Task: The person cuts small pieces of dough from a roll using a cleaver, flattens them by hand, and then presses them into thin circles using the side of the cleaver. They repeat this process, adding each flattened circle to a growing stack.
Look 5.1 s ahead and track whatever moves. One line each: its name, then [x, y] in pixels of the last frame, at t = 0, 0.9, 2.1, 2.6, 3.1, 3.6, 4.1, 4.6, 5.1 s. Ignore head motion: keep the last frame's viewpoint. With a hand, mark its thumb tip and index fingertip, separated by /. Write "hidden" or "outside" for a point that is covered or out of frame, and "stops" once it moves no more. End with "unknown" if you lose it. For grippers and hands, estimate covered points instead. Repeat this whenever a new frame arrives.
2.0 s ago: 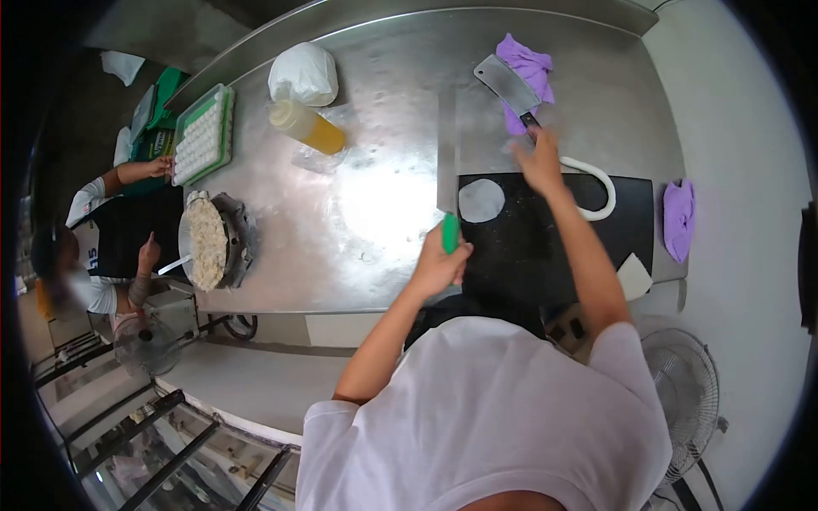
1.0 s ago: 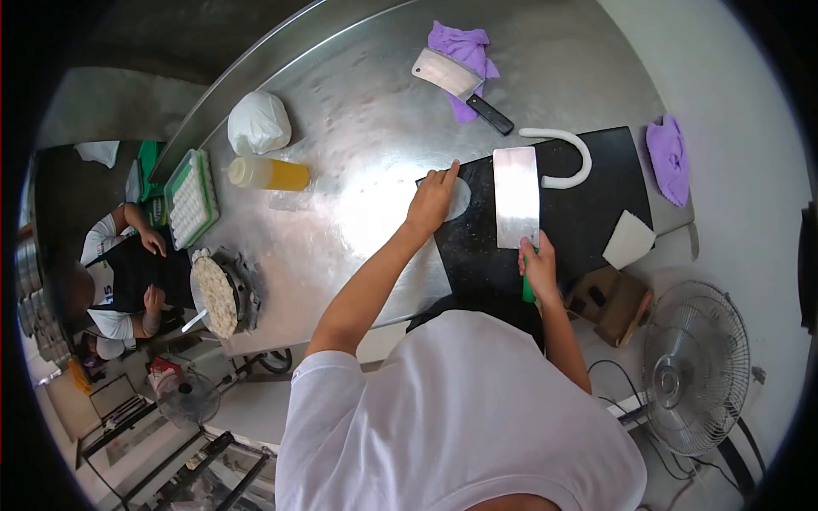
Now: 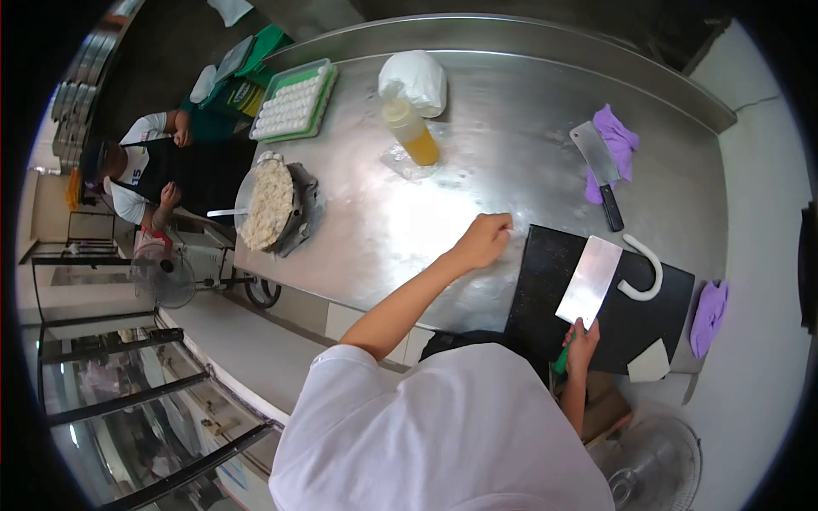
green-handled cleaver: [587, 289] [529, 267] [612, 326] [580, 287] [584, 404] [615, 417] [650, 371] [654, 377] [563, 436]
long white dough roll: [657, 268] [657, 268] [622, 265] [624, 266] [614, 269] stops
small white dough piece: hidden hidden hidden [570, 279] [558, 347] hidden hidden hidden [559, 348]
left hand: [503, 231]/[504, 231] [260, 118]/[248, 125] [569, 286]/[577, 271] [563, 275]/[571, 271] [557, 338]/[570, 338] [594, 368]/[606, 358] [573, 379]/[600, 354] [576, 378]/[600, 357] [641, 340]/[644, 320]
right hand: [579, 314]/[577, 312] [523, 292]/[523, 296] [605, 358]/[612, 353] [581, 326]/[589, 319] [561, 415]/[562, 414] [594, 427]/[583, 427] [647, 378]/[634, 384] [641, 379]/[626, 387] [563, 432]/[544, 435]

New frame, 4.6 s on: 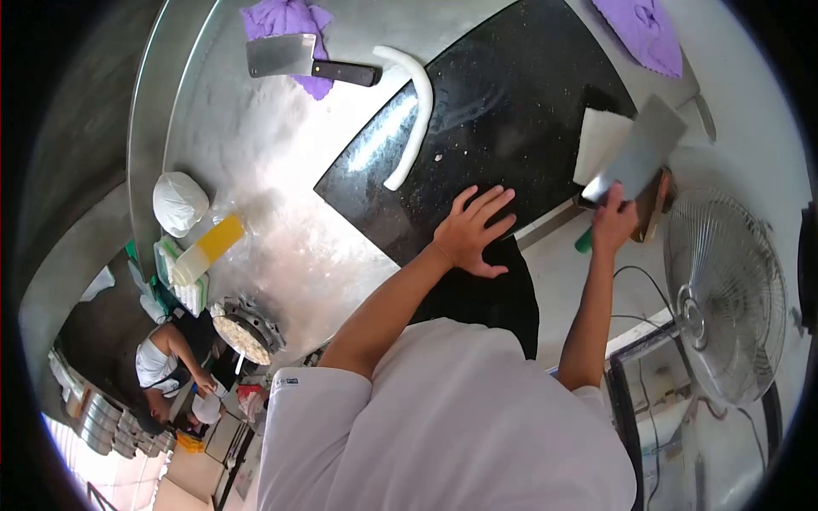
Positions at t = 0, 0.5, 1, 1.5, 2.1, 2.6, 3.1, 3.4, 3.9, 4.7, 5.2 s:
green-handled cleaver: [631, 158] [562, 312] [455, 270] [462, 230] [468, 239] [472, 243] [485, 236] [477, 241] [486, 226] [510, 213] [512, 205]
left hand: [505, 263]/[513, 217] [519, 183]/[502, 146] [478, 249]/[480, 197] [494, 237]/[526, 187] [493, 258]/[540, 216] [487, 274]/[536, 244] [506, 256]/[543, 213] [507, 248]/[537, 204] [526, 232]/[552, 186] [536, 218]/[566, 177] [525, 216]/[577, 182]
right hand: [612, 178]/[603, 197] [554, 312]/[543, 320] [454, 280]/[474, 266] [460, 263]/[495, 243] [448, 272]/[486, 255] [452, 281]/[489, 260] [478, 280]/[510, 251] [479, 281]/[506, 249] [492, 266]/[521, 229] [514, 250]/[536, 218] [498, 250]/[534, 217]

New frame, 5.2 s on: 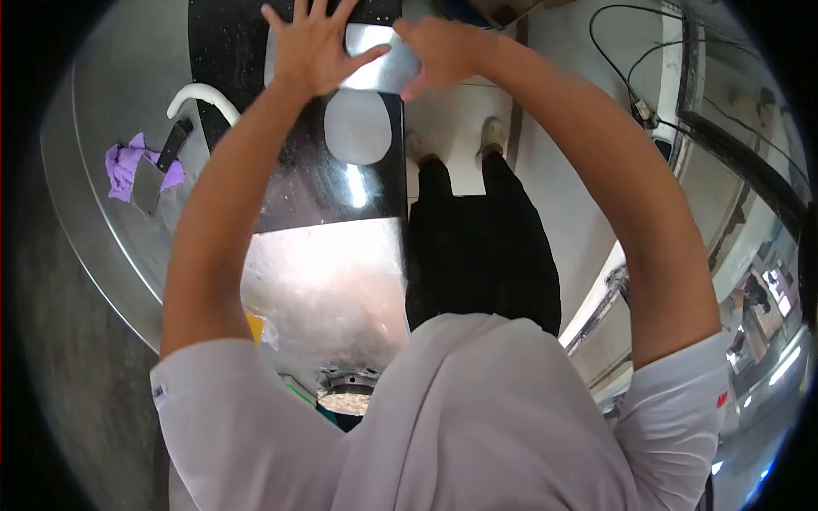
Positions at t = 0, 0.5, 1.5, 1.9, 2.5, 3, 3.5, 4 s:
green-handled cleaver: [355, 57] outside [395, 168] [443, 157] [263, 144] [280, 134] [481, 30] outside
small white dough piece: [358, 125] [358, 125] [340, 170] [275, 213] stops
small white dough piece: hidden hidden hidden hidden [253, 168] [276, 172] [361, 145] hidden
left hand: [380, 49]/outside [357, 56]/outside [343, 147]/[345, 126] [257, 206]/[259, 199] [260, 185]/[246, 171] [274, 175]/[265, 175] [360, 142]/[336, 101] [419, 96]/[357, 46]
right hand: [410, 105]/[405, 45] [381, 24]/outside [407, 195]/[409, 162] [461, 194]/[465, 172] [317, 126]/[294, 107] [340, 138]/[331, 111] [503, 83]/[511, 63] outside

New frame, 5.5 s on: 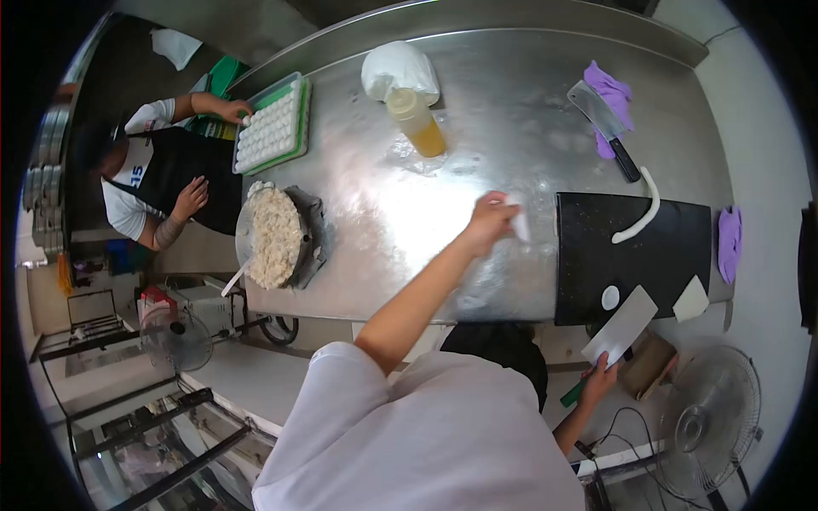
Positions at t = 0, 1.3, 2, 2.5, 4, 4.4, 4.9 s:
green-handled cleaver: [616, 333] [612, 305] [635, 295] stops
left hand: [517, 203]/[511, 197] [623, 327]/[651, 299] [635, 319]/[670, 312] [635, 314]/[668, 315] [642, 314]/[673, 283] [645, 324]/[675, 286] [640, 320]/[676, 288]
right hand: [608, 349]/[602, 350] [595, 334]/[613, 332] [616, 322]/[633, 326] [620, 321]/[634, 325] [626, 329]/[645, 316] [628, 333]/[651, 318] [622, 332]/[640, 321]

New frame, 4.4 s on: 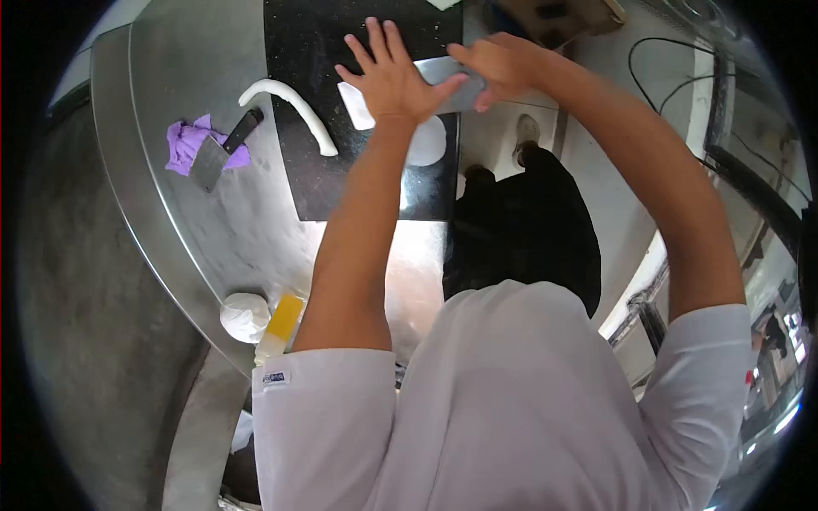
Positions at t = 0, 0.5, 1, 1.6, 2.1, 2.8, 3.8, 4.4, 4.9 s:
green-handled cleaver: [419, 89] [418, 94] [433, 106] [413, 97] [414, 45] [516, 140] [444, 180] [416, 150] [332, 132]
long white dough roll: [299, 105] [299, 105] [299, 105] [299, 105] [299, 105] [299, 105] [299, 105] [299, 105] [272, 96]
small white dough piece: [423, 141] [423, 141] [423, 141] [423, 141] [423, 141] [409, 148] [334, 328] hidden hidden
left hand: [465, 76]/[392, 19] [458, 86]/[395, 17] [474, 93]/[419, 26] [456, 101]/[440, 27] [440, 49]/outside [406, 121]/[418, 112] [338, 324]/[328, 323] [325, 410]/[329, 416] [327, 176]/[314, 160]
right hand: [480, 106]/[459, 55] [475, 121]/[465, 74] [488, 130]/[475, 87] [459, 133]/[463, 86] [451, 72]/[458, 35] [532, 182]/[545, 153] [465, 205]/[465, 186] [452, 185]/[453, 164] [375, 128]/[379, 110]

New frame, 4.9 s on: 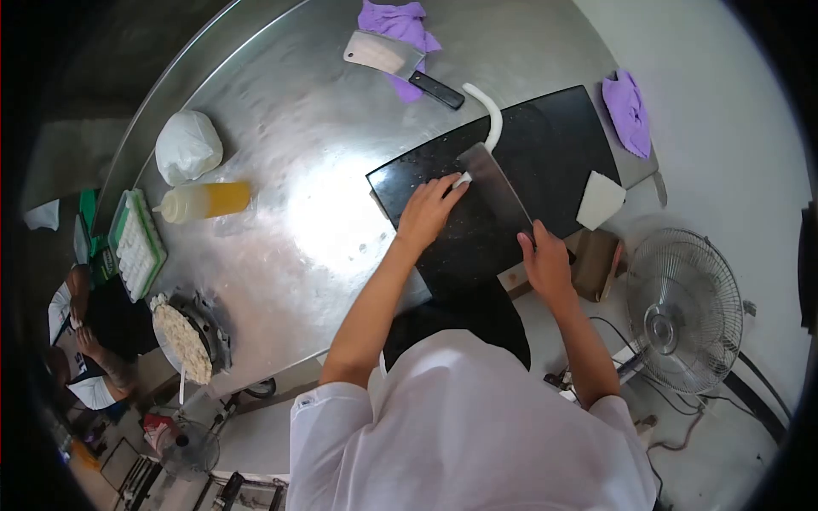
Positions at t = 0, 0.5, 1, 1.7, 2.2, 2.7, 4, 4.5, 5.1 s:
green-handled cleaver: [500, 195] [484, 198] [551, 312] [592, 219] [618, 223] [533, 325] [520, 236] [514, 245] [504, 261]
small white dough piece: [461, 180] [458, 178] [494, 263] hidden hidden hidden [511, 268] stops
left hand: [448, 196]/[464, 183] [455, 175]/[451, 169] [480, 247]/[492, 233] [527, 262]/[528, 218] [535, 266]/[533, 233] [534, 260]/[541, 217] [538, 251]/[576, 219] [529, 257]/[565, 224] [519, 271]/[551, 232]
right hand: [524, 231]/[532, 227] [499, 228]/[510, 219] [532, 334]/[538, 333] [589, 230]/[588, 235] [614, 231]/[603, 245] [520, 339]/[512, 354] [497, 275]/[526, 261] [502, 283]/[530, 261] [492, 304]/[518, 276]

